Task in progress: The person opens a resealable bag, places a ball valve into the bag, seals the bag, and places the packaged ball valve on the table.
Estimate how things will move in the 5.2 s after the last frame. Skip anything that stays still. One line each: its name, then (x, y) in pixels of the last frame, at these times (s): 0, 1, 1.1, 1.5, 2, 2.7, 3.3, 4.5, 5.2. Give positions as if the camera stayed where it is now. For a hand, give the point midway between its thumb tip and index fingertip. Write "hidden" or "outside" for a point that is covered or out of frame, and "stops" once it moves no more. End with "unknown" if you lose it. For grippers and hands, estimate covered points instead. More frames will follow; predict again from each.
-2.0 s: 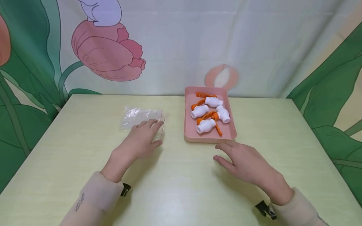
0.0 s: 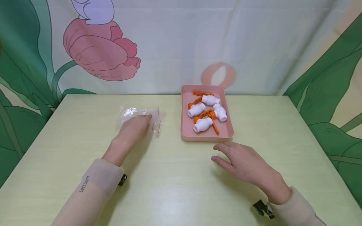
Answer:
clear resealable bag: (140, 118) (146, 119) (147, 120) (150, 119) (162, 126) (178, 145) (187, 153) (196, 141) (194, 142)
left hand: (148, 120) (146, 113) (146, 112) (148, 113) (156, 121) (173, 139) (181, 144) (194, 135) (191, 134)
right hand: (206, 150) (206, 150) (206, 150) (206, 150) (203, 149) (201, 145) (196, 143) (197, 137) (197, 137)

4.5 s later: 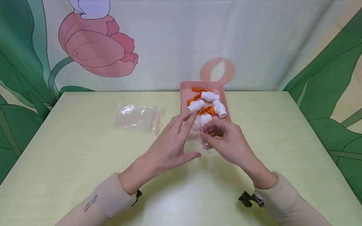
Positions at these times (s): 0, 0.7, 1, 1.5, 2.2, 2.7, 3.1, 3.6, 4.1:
clear resealable bag: (195, 137) (193, 137) (193, 139) (191, 139) (188, 137) (189, 138) (189, 139) (191, 140) (193, 142)
left hand: (193, 131) (190, 130) (189, 132) (187, 136) (181, 136) (180, 135) (181, 135) (189, 136) (194, 136)
right hand: (196, 133) (196, 133) (193, 132) (191, 132) (190, 132) (192, 135) (194, 135) (189, 134) (188, 134)

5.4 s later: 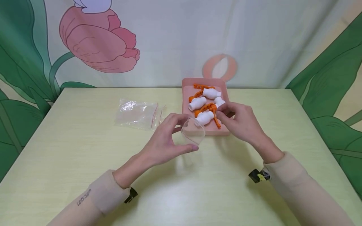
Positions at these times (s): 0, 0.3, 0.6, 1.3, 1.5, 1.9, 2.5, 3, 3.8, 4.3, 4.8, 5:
clear resealable bag: (191, 139) (191, 142) (192, 144) (193, 147) (193, 147) (190, 145) (190, 145) (190, 146) (188, 145) (183, 143) (181, 138) (179, 135)
white ball valve with orange handle: (204, 117) (204, 117) (204, 117) (204, 117) (204, 117) (204, 117) (202, 117) (199, 116) (207, 108) (211, 106) (209, 116) (207, 120)
right hand: (209, 114) (209, 115) (207, 119) (204, 118) (204, 117) (203, 117) (201, 115) (198, 115) (205, 108) (211, 106) (211, 118) (209, 121)

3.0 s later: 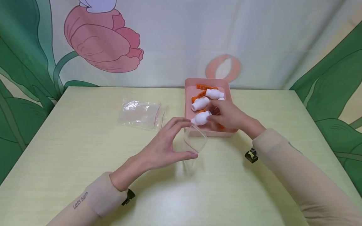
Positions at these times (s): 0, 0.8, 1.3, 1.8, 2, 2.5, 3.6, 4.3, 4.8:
clear resealable bag: (192, 146) (191, 146) (186, 144) (183, 138) (181, 135) (181, 135) (182, 139) stops
white ball valve with orange handle: (202, 117) (211, 109) (215, 108) (213, 118) (210, 122) (204, 129) (194, 137) (191, 138) (192, 139)
left hand: (189, 137) (189, 136) (187, 134) (186, 131) (185, 130) (186, 129) (189, 133) (185, 136) (187, 136)
right hand: (200, 115) (208, 108) (214, 107) (214, 119) (212, 122) (206, 129) (196, 135) (210, 122) (205, 124)

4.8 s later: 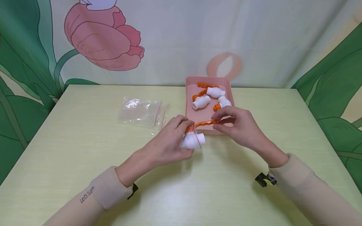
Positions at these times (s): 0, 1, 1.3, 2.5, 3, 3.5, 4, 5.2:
clear resealable bag: (181, 138) (181, 138) (183, 139) (187, 141) (188, 142) (189, 146) (191, 147) (193, 145)
white ball valve with orange handle: (192, 138) (190, 138) (188, 139) (187, 143) (188, 147) (189, 150) (191, 150) (194, 150)
left hand: (187, 134) (188, 133) (189, 133) (192, 131) (191, 130) (191, 128) (186, 125) (185, 127)
right hand: (206, 122) (203, 125) (199, 126) (196, 131) (192, 130) (188, 136) (193, 135) (193, 131)

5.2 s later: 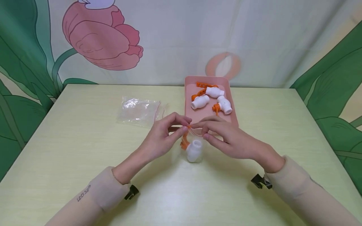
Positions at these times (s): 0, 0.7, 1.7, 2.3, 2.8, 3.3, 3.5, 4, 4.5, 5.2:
white ball valve with orange handle: (193, 149) (193, 150) (195, 149) (198, 149) stops
left hand: (184, 126) (181, 124) (183, 122) (183, 130) (185, 132) (185, 133) (185, 133) (185, 133) (190, 135) (188, 134)
right hand: (192, 131) (199, 134) (201, 129) (202, 130) (201, 135) (202, 134) (202, 133) (197, 134) (194, 137) (193, 136)

